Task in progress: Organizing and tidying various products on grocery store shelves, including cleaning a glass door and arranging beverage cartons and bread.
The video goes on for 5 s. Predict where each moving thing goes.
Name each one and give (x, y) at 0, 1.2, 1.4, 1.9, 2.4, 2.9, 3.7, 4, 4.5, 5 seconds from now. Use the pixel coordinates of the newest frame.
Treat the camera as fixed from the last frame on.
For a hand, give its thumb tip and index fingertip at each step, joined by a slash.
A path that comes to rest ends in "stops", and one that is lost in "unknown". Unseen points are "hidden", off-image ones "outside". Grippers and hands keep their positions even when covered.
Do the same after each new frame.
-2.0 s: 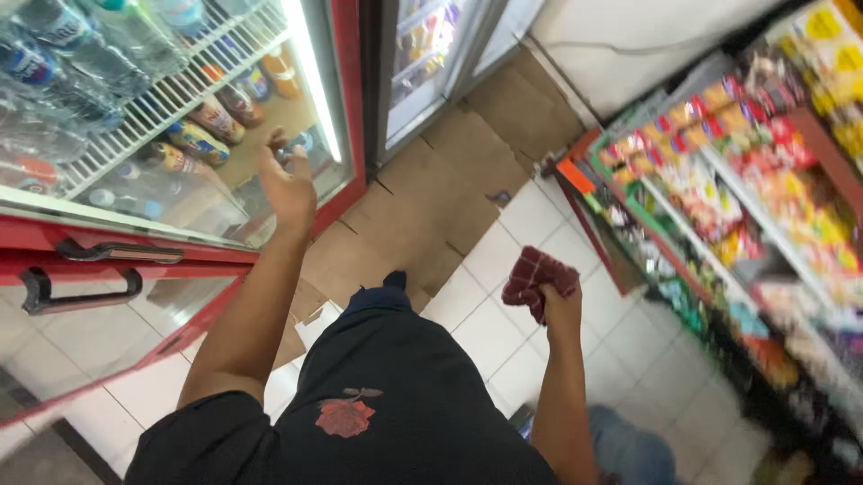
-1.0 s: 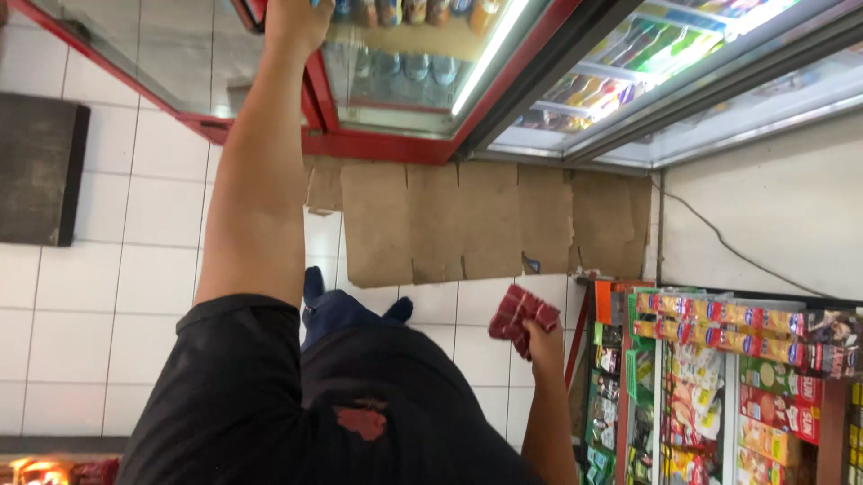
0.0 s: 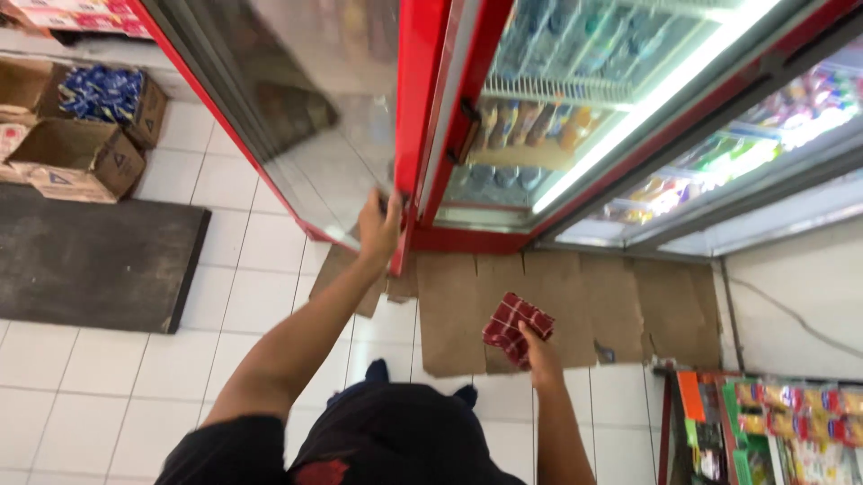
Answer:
red checkered cloth: (516, 327) outside outside outside outside outside (82, 21) (146, 241) (342, 326) (423, 333)
red-framed glass fridge door: (303, 121) outside outside outside outside outside outside (70, 270) (261, 250) (353, 201)
left hand: (396, 194)/(390, 206) (176, 322)/(183, 301) (170, 331)/(179, 306) (144, 319)/(164, 328) (158, 340)/(173, 331) (115, 345)/(135, 327) (48, 382)/(81, 359) (120, 372)/(147, 358) (240, 291)/(252, 290) (343, 183)/(351, 188)

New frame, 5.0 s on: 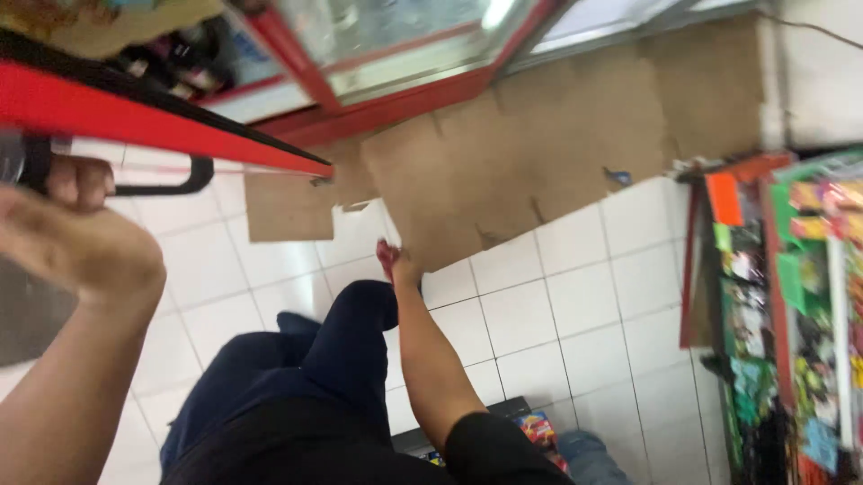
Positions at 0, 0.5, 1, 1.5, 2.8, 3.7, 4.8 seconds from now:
red checkered cloth: (387, 257) (462, 328) outside outside outside outside outside
left hand: outside/(53, 187) outside outside (154, 12)/outside (155, 84)/(179, 46) outside (44, 183)/(67, 157)
right hand: (394, 245)/(402, 248) (484, 318)/(470, 329) outside outside outside outside outside

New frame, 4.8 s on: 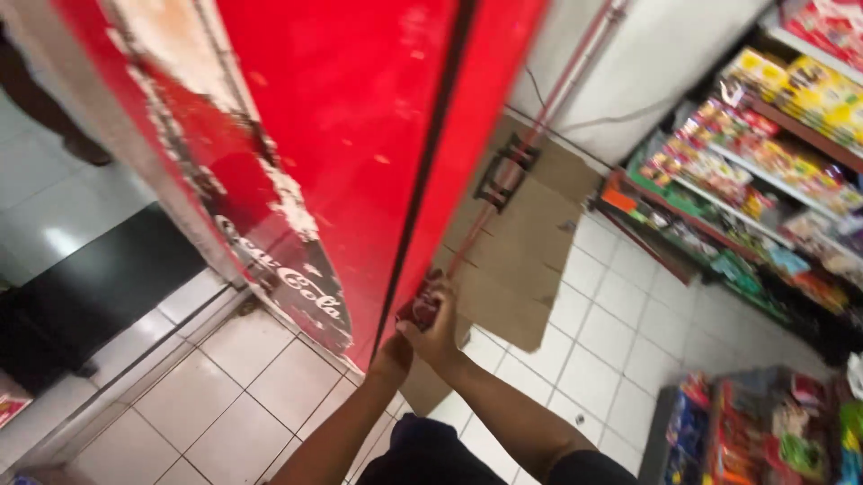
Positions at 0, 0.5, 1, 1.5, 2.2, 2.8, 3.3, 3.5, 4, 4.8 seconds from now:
red checkered cloth: (422, 306) (405, 321) (391, 342) (385, 289) (234, 361) outside outside outside outside outside
left hand: (403, 353)/(405, 332) (391, 352)/(388, 342) (350, 374)/(365, 364) (205, 406)/(218, 410) (118, 416)/(121, 409) (12, 339)/outside outside outside outside outside
right hand: (399, 316)/(434, 289) (379, 324)/(403, 302) (373, 342)/(386, 324) (370, 310)/(397, 286) (232, 337)/(239, 339) outside outside outside outside outside

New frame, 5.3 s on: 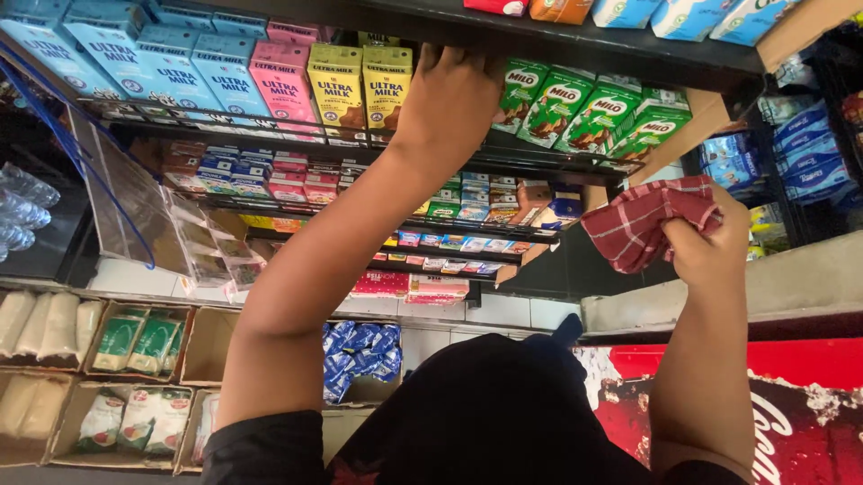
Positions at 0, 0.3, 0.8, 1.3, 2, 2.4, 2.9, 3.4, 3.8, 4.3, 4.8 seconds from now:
red checkered cloth: (647, 222) (655, 229) (687, 237) (681, 237) (551, 177) (545, 144) (547, 141) (614, 216) (660, 226) (689, 237) (717, 253)
green Milo carton: (518, 94) (518, 94) (518, 94) (518, 94) (518, 94) (518, 94) (518, 94) (537, 104) (538, 110) (527, 103) (523, 97)
left hand: (496, 109)/(496, 43) (530, 111)/(515, 60) (541, 77)/(549, 51) (551, 92)/(553, 60) (505, 121)/(500, 58) (505, 117)/(501, 57) (510, 116)/(506, 48) (575, 111)/(555, 61) (574, 96)/(570, 53) (586, 112)/(559, 88) (611, 108)/(611, 66)
right hand: (673, 218)/(668, 200) (681, 226)/(675, 206) (717, 238)/(709, 220) (711, 237)/(705, 216) (542, 157)/(554, 49) (551, 118)/(537, 59) (562, 115)/(537, 65) (628, 202)/(631, 120) (675, 207)/(680, 139) (702, 215)/(715, 148) (722, 218)/(752, 163)

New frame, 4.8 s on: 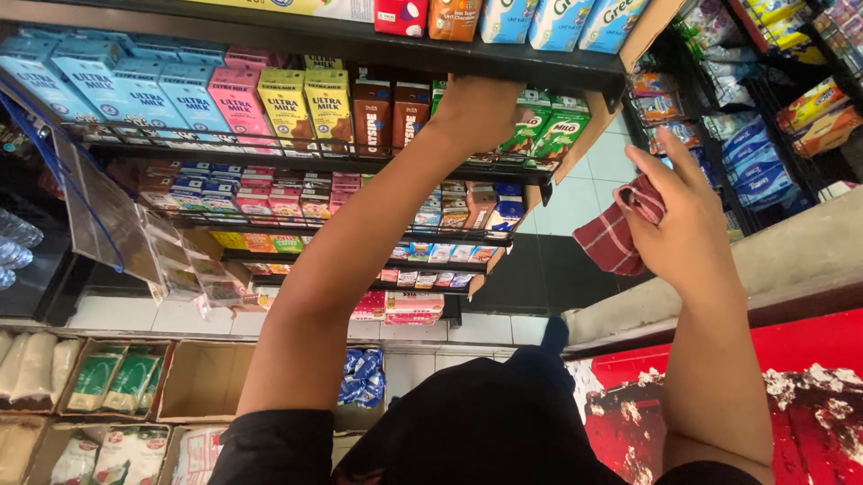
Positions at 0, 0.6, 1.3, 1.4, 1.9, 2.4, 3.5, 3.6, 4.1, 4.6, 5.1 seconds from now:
red checkered cloth: (619, 229) (623, 224) (609, 192) (606, 192) (596, 192) (583, 205) (565, 223) (564, 229) (548, 278) (508, 352) (488, 373)
green Milo carton: (450, 110) (446, 109) (455, 131) (454, 133) (458, 126) (456, 114) (456, 114) (456, 114) hidden hidden hidden
left hand: (529, 117)/(525, 83) (530, 118)/(518, 90) (479, 124)/(481, 71) (480, 125)/(483, 72) (476, 135)/(476, 80) (438, 117)/(442, 82) (419, 353)/(422, 333) (417, 438)/(407, 416) outside outside outside
right hand: (620, 199)/(632, 149) (624, 198)/(632, 150) (604, 164)/(616, 116) (602, 161)/(615, 117) (591, 164)/(611, 119) (583, 190)/(593, 163) (552, 211)/(549, 182) (550, 215)/(546, 189) (533, 265)/(529, 244) (488, 340)/(482, 327) (466, 362)/(468, 351)

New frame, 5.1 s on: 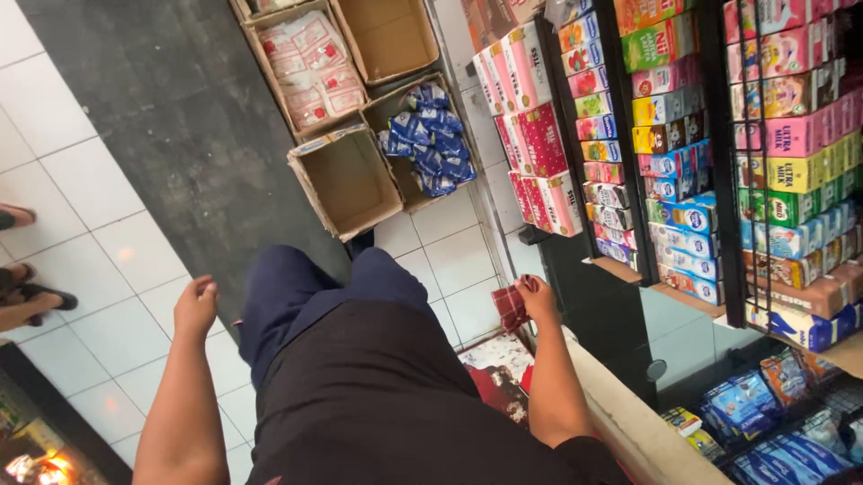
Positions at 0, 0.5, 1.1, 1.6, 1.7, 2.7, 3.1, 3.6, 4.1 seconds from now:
red checkered cloth: (512, 304) (503, 292) (439, 293) (311, 241) (264, 207) (167, 138) outside outside outside
left hand: (214, 283)/(210, 276) (189, 295)/(185, 288) (119, 244)/(117, 237) (19, 217)/(26, 214) outside outside outside outside outside
right hand: (515, 281)/(523, 277) (510, 269)/(516, 273) (444, 269)/(457, 268) (303, 212)/(321, 202) (257, 179)/(275, 167) (163, 108)/(180, 111) outside outside outside

